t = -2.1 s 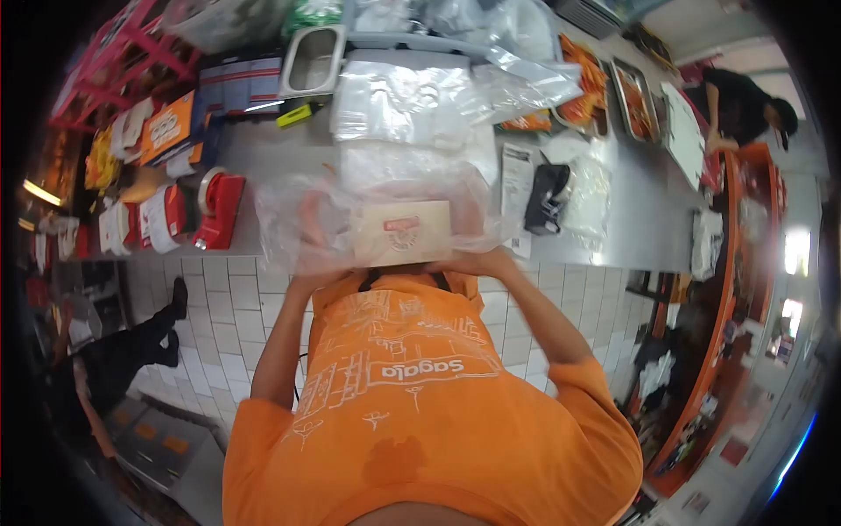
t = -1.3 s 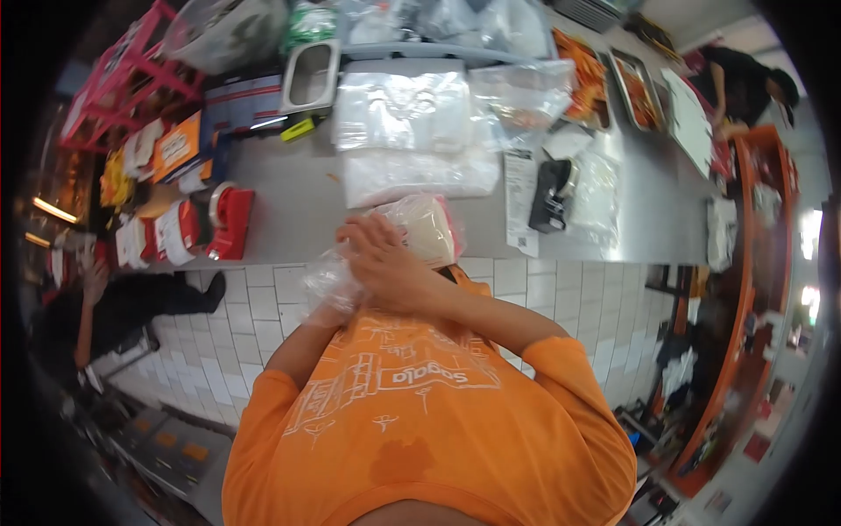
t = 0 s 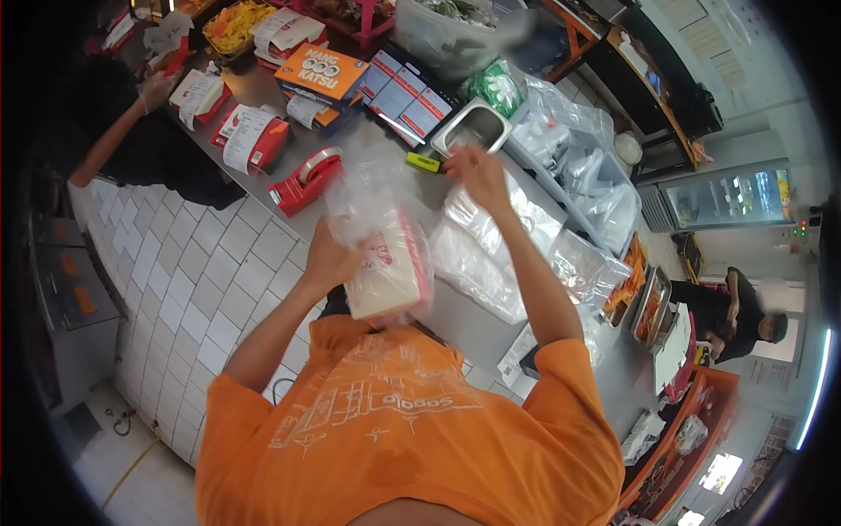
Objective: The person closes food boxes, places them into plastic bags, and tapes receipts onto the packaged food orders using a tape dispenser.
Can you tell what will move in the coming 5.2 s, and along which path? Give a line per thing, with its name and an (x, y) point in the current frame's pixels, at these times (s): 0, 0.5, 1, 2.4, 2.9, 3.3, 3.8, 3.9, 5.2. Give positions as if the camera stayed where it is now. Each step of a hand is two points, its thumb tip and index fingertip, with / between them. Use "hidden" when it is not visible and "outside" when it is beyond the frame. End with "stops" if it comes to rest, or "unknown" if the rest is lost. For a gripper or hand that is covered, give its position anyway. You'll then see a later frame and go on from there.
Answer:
red and cream food box: (389, 270) (399, 279) (407, 301) (409, 297) (402, 283) (401, 299) (404, 302) (412, 301) (406, 295)
clear plastic bag: (378, 239) (393, 254) (400, 276) (398, 295) (393, 302) (403, 279) stops
left hand: (373, 243)/(361, 234) (382, 259)/(373, 243) (408, 283)/(401, 258) (395, 303)/(404, 295) (386, 321)/(398, 317) (409, 273)/(402, 252) (406, 303)/(419, 304) (405, 296)/(414, 291) (406, 294)/(408, 291)
right hand: (448, 157)/(447, 167) (466, 133)/(472, 130) (470, 127)/(478, 126) (430, 294)/(430, 288) (410, 296)/(409, 290) (412, 296)/(417, 293) (412, 291)/(414, 284) (419, 293)/(419, 284) (417, 293)/(421, 288)

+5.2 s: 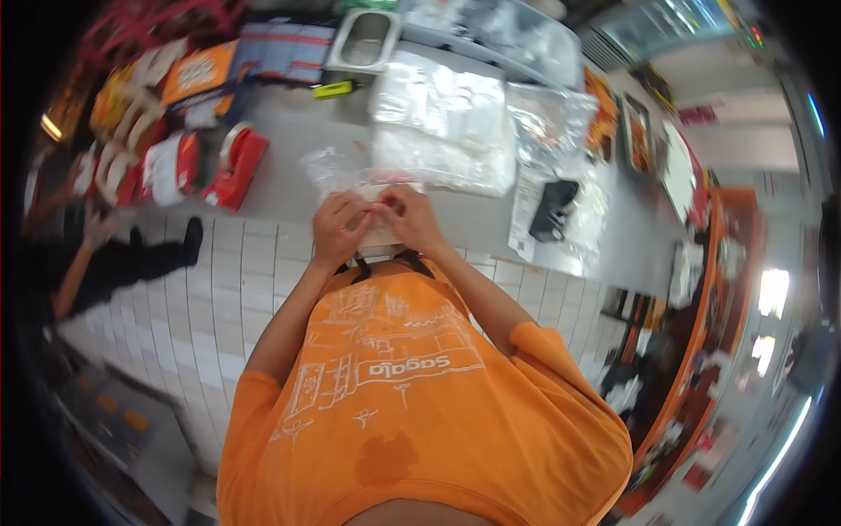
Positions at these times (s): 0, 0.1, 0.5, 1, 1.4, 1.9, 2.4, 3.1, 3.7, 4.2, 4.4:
white paper receipt: (524, 214) (524, 214) (524, 214) (524, 214) (524, 214) (524, 214) (493, 227) (480, 232) (388, 244) (367, 234) (366, 233)
strip of clear tape: hidden hidden hidden (534, 263) (529, 190) (486, 248) (455, 254) (485, 229) (387, 243) hidden hidden
left hand: (369, 212)/(369, 207) (370, 211)/(369, 205) (488, 269)/(492, 266) (543, 247)/(539, 245) (516, 181)/(513, 183) (479, 228)/(476, 228) (446, 239)/(444, 241) (471, 231)/(467, 236) (363, 246)/(358, 249) (345, 234)/(323, 214) (329, 248)/(304, 238)
right hand: (381, 205)/(382, 200) (401, 199)/(400, 195) (570, 225)/(560, 230) (530, 278)/(528, 282) (542, 197)/(543, 203) (496, 255)/(497, 252) (472, 260)/(474, 257) (500, 227)/(509, 229) (416, 244)/(431, 239) (457, 226)/(465, 221) (525, 255)/(526, 254)

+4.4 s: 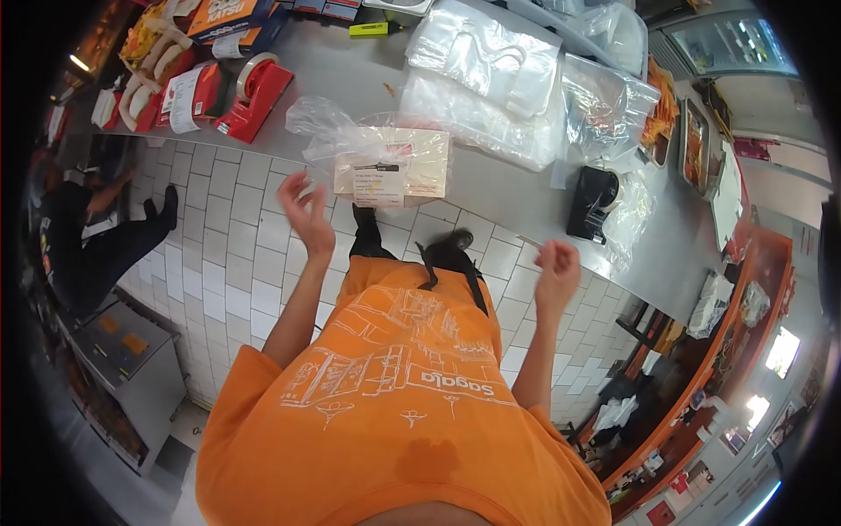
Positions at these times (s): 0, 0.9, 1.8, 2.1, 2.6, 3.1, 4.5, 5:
red and cream food box: (393, 162) (393, 162) (433, 170) (617, 245) (670, 251) stops
clear plastic bag: (376, 153) (376, 153) (421, 163) (615, 245) (675, 247) stops
white paper receipt: (377, 183) (377, 183) (413, 187) (625, 255) (662, 254) stops
orange Mang Katsu box: (226, 11) (226, 11) (226, 11) (226, 11) (226, 11) (226, 11) (261, 8) (380, 109)
orange Mang Katsu box: (244, 38) (244, 38) (244, 38) (244, 38) (244, 38) (244, 38) (278, 41) (380, 144)
white paper receipt: (229, 45) (229, 45) (229, 45) (229, 45) (229, 45) (229, 45) (272, 49) (364, 169)
left hand: (334, 193)/(310, 178) (583, 247)/(576, 243) (373, 189)/(361, 173) (514, 247)/(523, 222) (310, 200)/(308, 190) (175, 83)/(174, 67) (231, 11)/(242, 33) (309, 118)/(308, 73)
right hand: (553, 241)/(554, 241) (569, 296)/(559, 304) (455, 200)/(465, 180) (637, 283)/(637, 263) (688, 253)/(688, 254) (237, 21)/outside (248, 17)/(308, 1) (403, 149)/(424, 137)

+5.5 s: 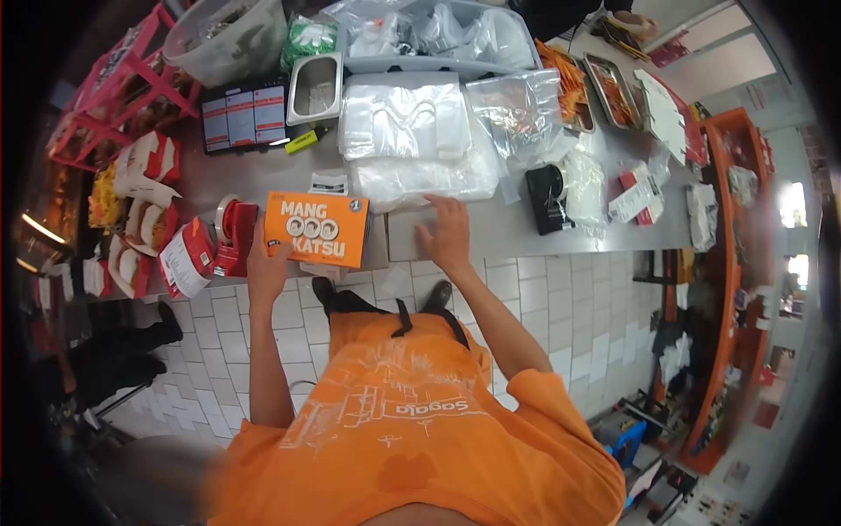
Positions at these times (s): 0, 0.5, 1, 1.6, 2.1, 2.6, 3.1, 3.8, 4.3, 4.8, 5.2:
orange Mang Katsu box: (315, 229) (314, 230) (316, 231) (316, 231) (323, 250) (331, 217) (348, 235) (370, 236) (375, 240) stops
orange Mang Katsu box: (328, 242) (329, 236) (332, 236) (332, 236) (336, 259) (375, 236) (375, 236) hidden hidden hidden hidden
white paper receipt: (328, 183) (327, 185) (328, 187) (328, 187) (327, 204) (355, 259) (520, 252) (513, 233) (519, 220) stops
translucent plastic carrier bag: (403, 118) (399, 116) (408, 134) stops
left hand: (286, 243)/(270, 216) (293, 251)/(270, 231) (441, 192)/(416, 189) (418, 241)/(413, 221) (301, 254)/(295, 243) (309, 237)/(305, 237) (327, 243)/(308, 241) (346, 255)/(334, 246) (512, 252)/(521, 220) (506, 263)/(520, 238) (360, 258)/(364, 251)
right hand: (414, 222)/(429, 196) (410, 137)/(412, 113) (452, 158)/(445, 149) (530, 195)/(536, 185) (357, 259)/(378, 233) (370, 267)/(379, 256) (528, 255)/(521, 262) (526, 252)/(518, 259) (553, 236)/(590, 229) (549, 250)/(572, 236) (513, 172)/(511, 160)

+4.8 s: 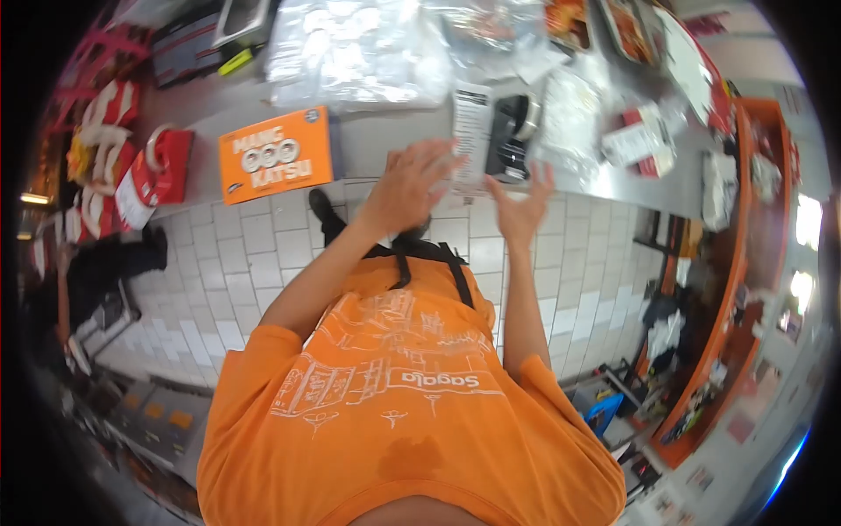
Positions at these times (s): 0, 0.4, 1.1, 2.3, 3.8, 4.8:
large clear plastic bag: (489, 29) (489, 29) (489, 12) (319, 38) (177, 115) (153, 139)
left hand: (438, 187)/(454, 155) (220, 176)/(223, 167) (145, 176)/(147, 169) (172, 55)/(189, 51) (121, 167)/(114, 175) (121, 166)/(115, 174)
right hand: (506, 177)/(541, 165) (447, 70)/(444, 55) (470, 17)/(488, 18) outside (378, 10)/outside (252, 84)/(236, 69)

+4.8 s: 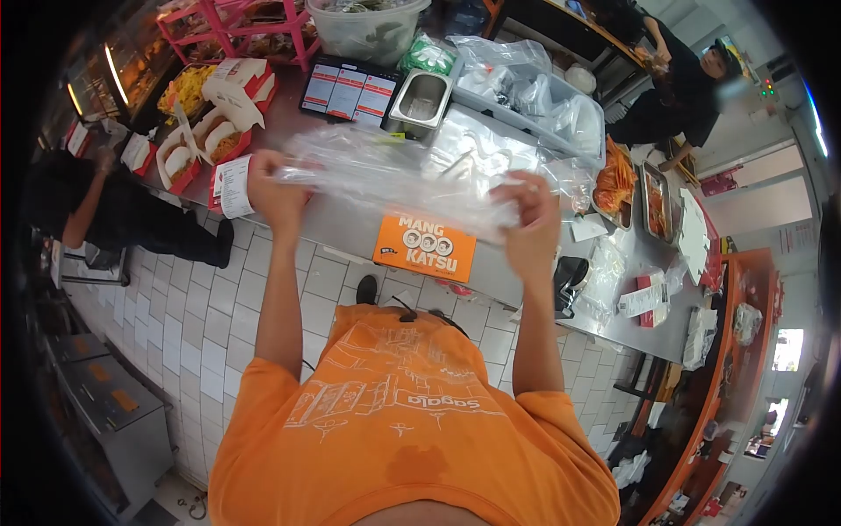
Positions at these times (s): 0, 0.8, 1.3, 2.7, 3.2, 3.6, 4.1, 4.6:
orange Mang Katsu box: (426, 243) (426, 243) (425, 235) (405, 184) (434, 265) (437, 251) (435, 255) (440, 242)
large clear plastic bag: (401, 181) (412, 177) (412, 177) (406, 187) (442, 222) (440, 217) (436, 226) (447, 213)
left hand: (305, 162)/(297, 163) (348, 158)/(334, 160) (390, 205)/(388, 211) (361, 157)/(357, 156) (394, 198)/(395, 189) (405, 203)/(403, 203) (368, 224)/(372, 213) (396, 192)/(397, 183)
right hand: (501, 207)/(504, 193) (494, 186)/(494, 188) (451, 222)/(451, 219) (449, 178)/(454, 181) (492, 239)/(490, 246) (468, 247)/(481, 243) (477, 273)/(484, 281) (487, 235)/(491, 234)

